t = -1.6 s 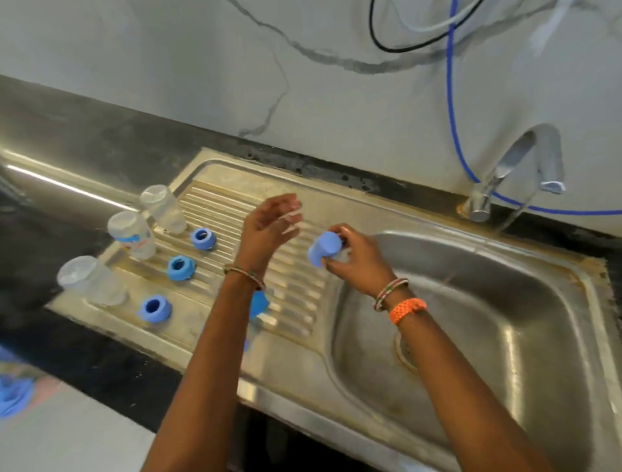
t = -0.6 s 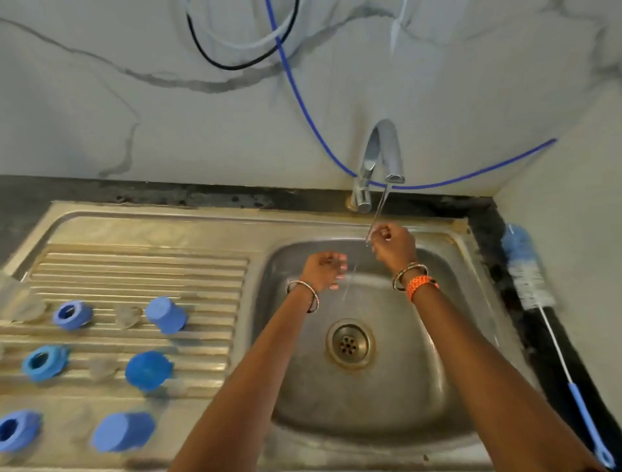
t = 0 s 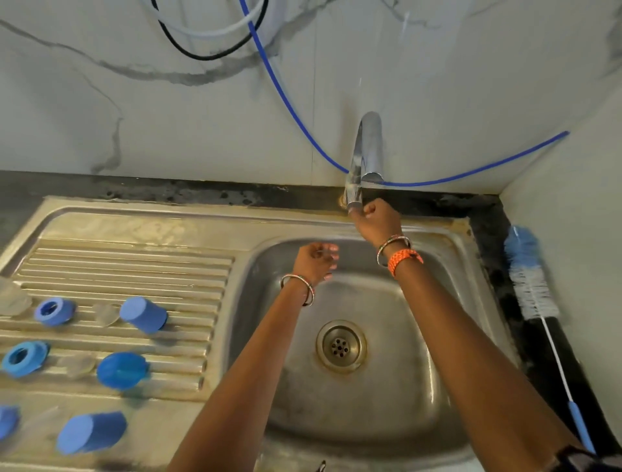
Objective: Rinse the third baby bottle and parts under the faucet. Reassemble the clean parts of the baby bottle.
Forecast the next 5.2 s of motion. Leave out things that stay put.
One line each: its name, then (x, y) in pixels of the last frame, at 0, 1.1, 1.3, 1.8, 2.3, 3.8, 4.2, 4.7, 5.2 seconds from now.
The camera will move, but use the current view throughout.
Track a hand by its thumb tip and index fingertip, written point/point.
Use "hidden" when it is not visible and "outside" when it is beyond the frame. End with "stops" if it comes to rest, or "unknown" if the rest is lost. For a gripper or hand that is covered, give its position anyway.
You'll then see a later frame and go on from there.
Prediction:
plain clear baby bottle: outside outside outside outside (368, 291) outside outside outside outside
periwinkle blue screw ring: (6, 421) (6, 421) (6, 421) (6, 421) (6, 421) (6, 421) outside (176, 432) (252, 353)
left hand: (329, 259)/(337, 253) outside outside outside (168, 305)/(153, 232) outside outside (19, 346)/(13, 322) (116, 343)/(122, 339)
right hand: (350, 209)/(362, 219) outside outside outside (309, 316)/(347, 292) outside outside (130, 394)/(150, 407) (236, 345)/(248, 341)

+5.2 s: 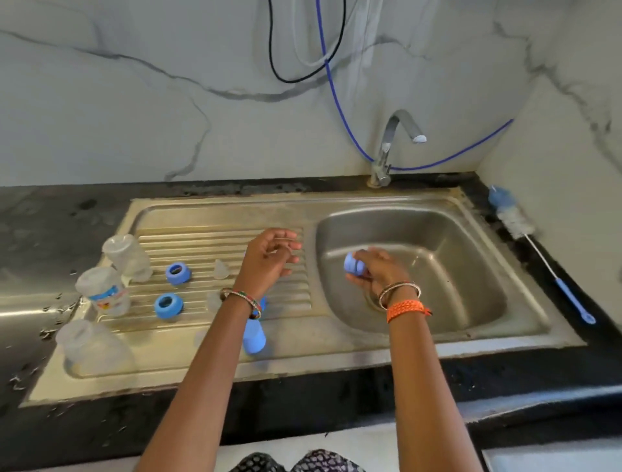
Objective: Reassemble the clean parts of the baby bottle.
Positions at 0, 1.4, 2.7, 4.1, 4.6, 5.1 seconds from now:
periwinkle blue screw ring: (355, 265) (223, 242) (211, 253) (196, 263) (197, 241) (185, 244)
clear silicone nipple: (202, 338) hidden (226, 226) (208, 258) (208, 236) (195, 239)
left hand: (285, 248)/(297, 238) (215, 240)/(229, 235) (198, 239)/(218, 239) (201, 254)/(206, 255) (193, 236)/(199, 234) (184, 235)/(191, 233)
right hand: (350, 252)/(356, 250) (362, 278)/(363, 275) (213, 239)/(218, 224) (186, 268)/(183, 253) (199, 230)/(205, 228) (207, 230)/(186, 222)

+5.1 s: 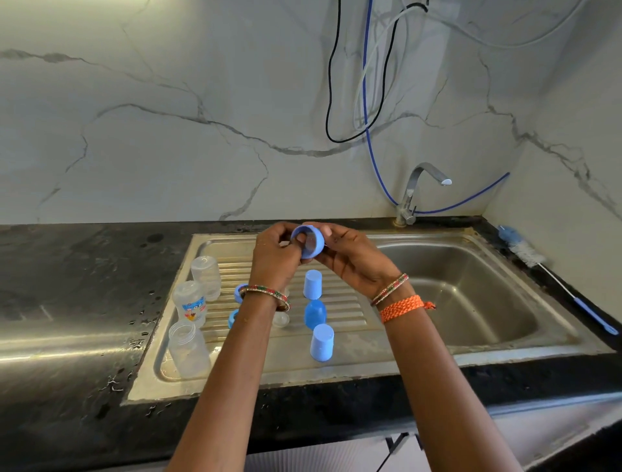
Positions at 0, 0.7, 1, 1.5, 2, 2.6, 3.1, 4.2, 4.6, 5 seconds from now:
plain clear baby bottle: (189, 350) (189, 350) (189, 350) (189, 350) (188, 355) (272, 256) (290, 246) (312, 254) (301, 269) (271, 295)
periwinkle blue screw ring: (307, 241) (305, 237) (301, 244) (239, 278) (187, 326) (268, 216) (297, 204) (324, 208) (311, 227) (273, 260)
clear silicone nipple: (306, 241) (305, 237) (301, 244) (254, 274) (187, 314) (266, 198) (299, 188) (330, 196) (314, 216) (275, 243)
left hand: (309, 234)/(313, 233) (312, 231)/(308, 229) (307, 238)/(303, 233) (196, 273)/(201, 261) (195, 344)/(187, 327) (261, 222)/(262, 229) (256, 210)/(260, 210) (291, 219)/(294, 223) (270, 236)/(272, 235) (243, 268)/(255, 262)
right hand: (320, 233)/(303, 228) (312, 245)/(303, 234) (312, 239)/(297, 230) (239, 282)/(246, 271) (184, 332)/(178, 312) (267, 219)/(254, 202) (275, 207)/(294, 204) (296, 212)/(289, 208) (281, 225)/(284, 234) (258, 261)/(263, 265)

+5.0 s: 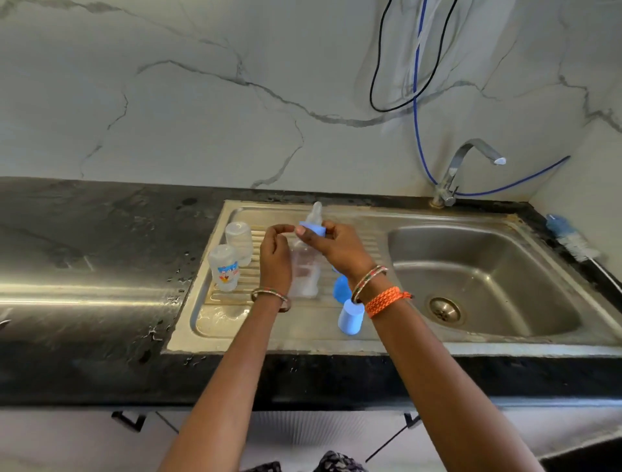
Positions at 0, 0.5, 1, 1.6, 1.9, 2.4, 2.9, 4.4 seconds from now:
plain clear baby bottle: (306, 267) (290, 317) (295, 315) (295, 315) (295, 315) (295, 315) (241, 316) (293, 267)
periwinkle blue screw ring: (312, 231) (297, 288) (302, 296) (302, 296) (302, 296) hidden hidden (297, 236)
clear silicone nipple: (316, 213) (299, 278) (303, 285) (303, 285) (303, 285) hidden hidden hidden
light blue bottle cap: (351, 317) (351, 317) (346, 321) (458, 262) (455, 281) (335, 267) (268, 308) (308, 208)
left hand: (279, 237)/(292, 232) (287, 326)/(294, 296) (277, 326)/(279, 275) (395, 251)/(407, 238) (389, 255)/(404, 244) (287, 278)/(290, 260) (240, 323)/(222, 298) (328, 231)/(298, 228)
right hand: (296, 231)/(301, 235) (278, 298)/(293, 282) (341, 317)/(358, 290) (452, 261)/(461, 263) (458, 285)/(482, 273) (331, 270)/(332, 250) (260, 309)/(258, 291) (311, 197)/(312, 181)

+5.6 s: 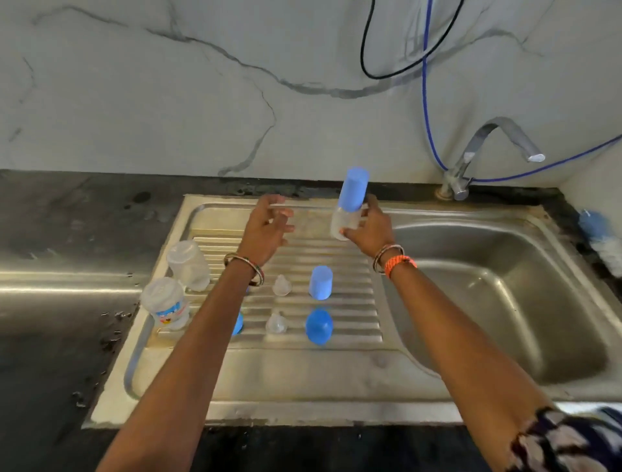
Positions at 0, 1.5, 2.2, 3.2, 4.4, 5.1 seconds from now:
light blue bottle cap: (354, 189) (342, 183) stops
clear baby bottle with cartoon print: (166, 304) (247, 263) (445, 307) (239, 373) stops
turquoise screw ring: (237, 323) (237, 323) (237, 323) (237, 323) (467, 240) (322, 270)
left hand: (282, 212)/(285, 202) (163, 253)/(184, 253) (369, 255)/(386, 253) (233, 396)/(227, 342) (274, 272)/(291, 249) (307, 266)/(320, 261)
right hand: (339, 233)/(357, 207) (217, 278)/(256, 243) (438, 272)/(462, 276) (271, 338)/(255, 309) (421, 259)/(380, 254) (331, 255)/(312, 274)

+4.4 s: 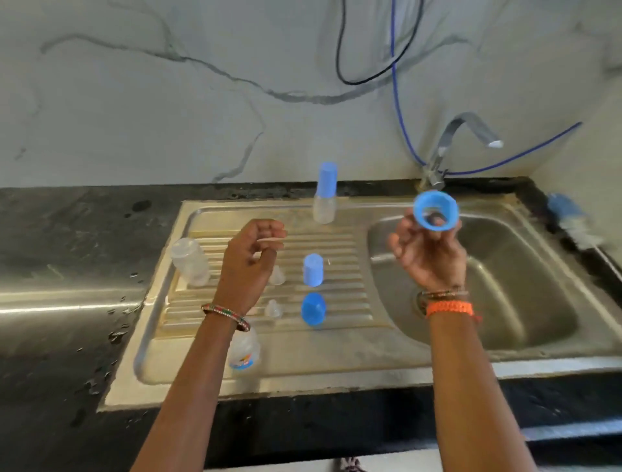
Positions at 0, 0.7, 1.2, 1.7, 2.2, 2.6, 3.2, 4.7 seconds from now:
turquoise screw ring: (435, 211) (312, 247) (238, 267) (356, 243) (395, 242) (401, 238) (407, 233) (384, 230)
clear silicone nipple: (273, 309) (273, 309) (277, 302) (430, 240) (412, 224) (407, 233) (400, 221) (381, 229)
left hand: (270, 249)/(284, 228) (299, 243)/(311, 240) (222, 262)/(232, 260) (341, 235)/(353, 239) (386, 231)/(391, 237) (395, 231)/(407, 235) (412, 233)/(409, 226) (381, 221)/(392, 221)
right hand: (398, 231)/(363, 232) (320, 235)/(304, 252) (283, 291)/(274, 288) (447, 250)/(441, 246) (421, 233)/(431, 214) (411, 240)/(407, 226) (411, 227)/(403, 218) (389, 220)/(382, 218)

